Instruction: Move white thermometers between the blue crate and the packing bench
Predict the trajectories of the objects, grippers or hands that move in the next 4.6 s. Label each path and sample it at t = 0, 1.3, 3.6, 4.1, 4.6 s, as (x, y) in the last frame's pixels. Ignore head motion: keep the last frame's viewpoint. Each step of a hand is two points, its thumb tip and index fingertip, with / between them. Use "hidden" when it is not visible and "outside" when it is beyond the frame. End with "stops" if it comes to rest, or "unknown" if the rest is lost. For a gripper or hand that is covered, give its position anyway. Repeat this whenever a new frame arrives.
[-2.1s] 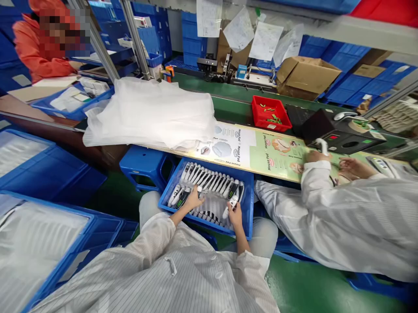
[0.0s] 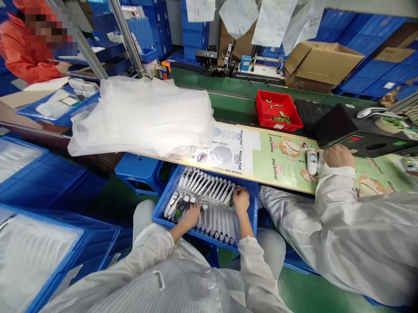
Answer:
white thermometer: (194, 203) (239, 145) hidden hidden hidden
white thermometer: (234, 195) (256, 153) hidden hidden hidden
white thermometer: hidden hidden hidden (193, 217) (236, 164)
left hand: (196, 216)/(199, 208) (244, 152)/(245, 145) unknown
right hand: (235, 189)/(236, 190) (254, 156)/(261, 153) unknown

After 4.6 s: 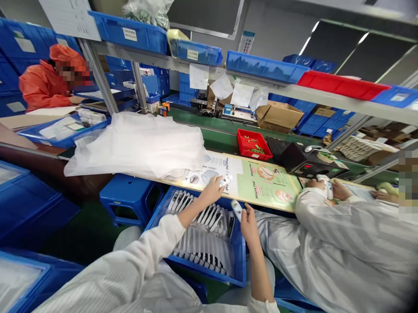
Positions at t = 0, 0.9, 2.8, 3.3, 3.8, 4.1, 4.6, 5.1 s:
white thermometer: (224, 182) (231, 167) (281, 183) hidden hidden hidden hidden hidden
white thermometer: (238, 210) (240, 170) (291, 188) hidden hidden hidden hidden hidden
white thermometer: hidden hidden (197, 230) (229, 182) (222, 168) (273, 171) (273, 177) (273, 177)
white thermometer: hidden hidden (223, 227) (244, 185) (233, 173) (280, 173) (281, 181) (281, 181)
left hand: (223, 186)/(223, 179) (232, 169)/(234, 166) (201, 232)/(201, 238) (235, 178)/(229, 184) (223, 170)/(222, 165) (233, 177)/(228, 169) (215, 206)/(218, 205) (177, 229)/(174, 221)
right hand: (245, 207)/(246, 202) (234, 175)/(237, 167) (222, 227)/(223, 228) (242, 184)/(242, 187) (234, 178)/(235, 170) (276, 177)/(281, 172) (233, 185)/(240, 179) (238, 184)/(240, 181)

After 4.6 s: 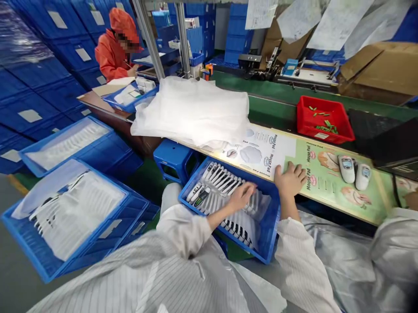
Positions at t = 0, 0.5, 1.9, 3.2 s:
white thermometer: (194, 192) (196, 189) (265, 147) (329, 161)
left hand: (251, 183)/(254, 183) (210, 194)/(207, 186) (270, 147)/(264, 146) (232, 186)/(234, 182)
right hand: (279, 166)/(290, 161) (287, 166)/(291, 163) (287, 145)/(282, 153) (295, 163)/(298, 160)

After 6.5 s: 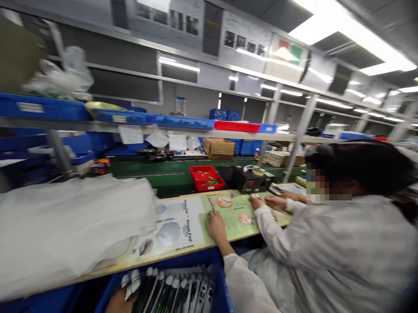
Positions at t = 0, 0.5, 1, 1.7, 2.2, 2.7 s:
white thermometer: hidden outside outside outside outside (172, 232)
white thermometer: hidden outside outside outside outside (184, 229)
white thermometer: hidden hidden outside outside outside (193, 225)
left hand: (141, 300)/(138, 297) outside outside outside outside (175, 231)/(176, 230)
right hand: (210, 220)/(208, 217) (187, 278)/(183, 275) outside outside outside (182, 235)/(190, 233)

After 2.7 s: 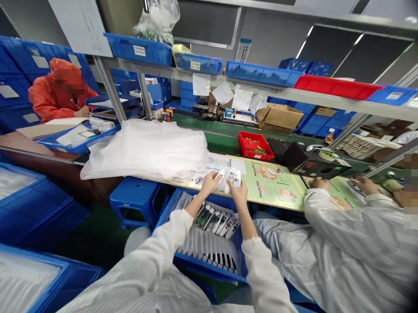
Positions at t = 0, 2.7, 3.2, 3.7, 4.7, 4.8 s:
white thermometer: (231, 178) (283, 180) (283, 180) (283, 180) hidden hidden
white thermometer: (237, 179) (253, 202) (281, 177) (289, 182) hidden hidden
white thermometer: hidden (229, 222) (229, 222) (230, 223) (266, 174) (266, 173)
right hand: (227, 182)/(232, 184) (254, 194)/(249, 197) (276, 173)/(283, 172) (227, 218)/(228, 221) (270, 172)/(275, 174) (267, 174)/(273, 172)

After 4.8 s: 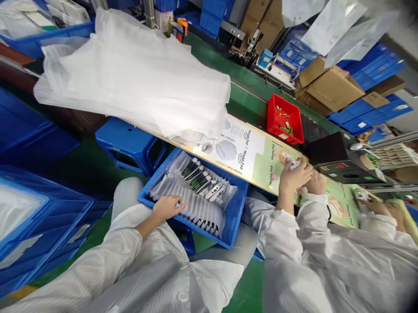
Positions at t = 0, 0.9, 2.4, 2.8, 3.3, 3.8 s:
white thermometer: (295, 164) (290, 172) (290, 172) hidden hidden hidden
white thermometer: (219, 192) (229, 195) (293, 172) hidden hidden hidden
white thermometer: hidden (212, 193) (214, 191) (268, 173) (290, 183) (290, 183)
white thermometer: hidden hidden hidden (203, 187) (203, 187) (209, 193)
right hand: (291, 163)/(298, 162) (232, 190)/(234, 194) (219, 186)/(216, 189) (264, 171)/(266, 170) (249, 175)/(244, 178) (208, 183)/(215, 178)

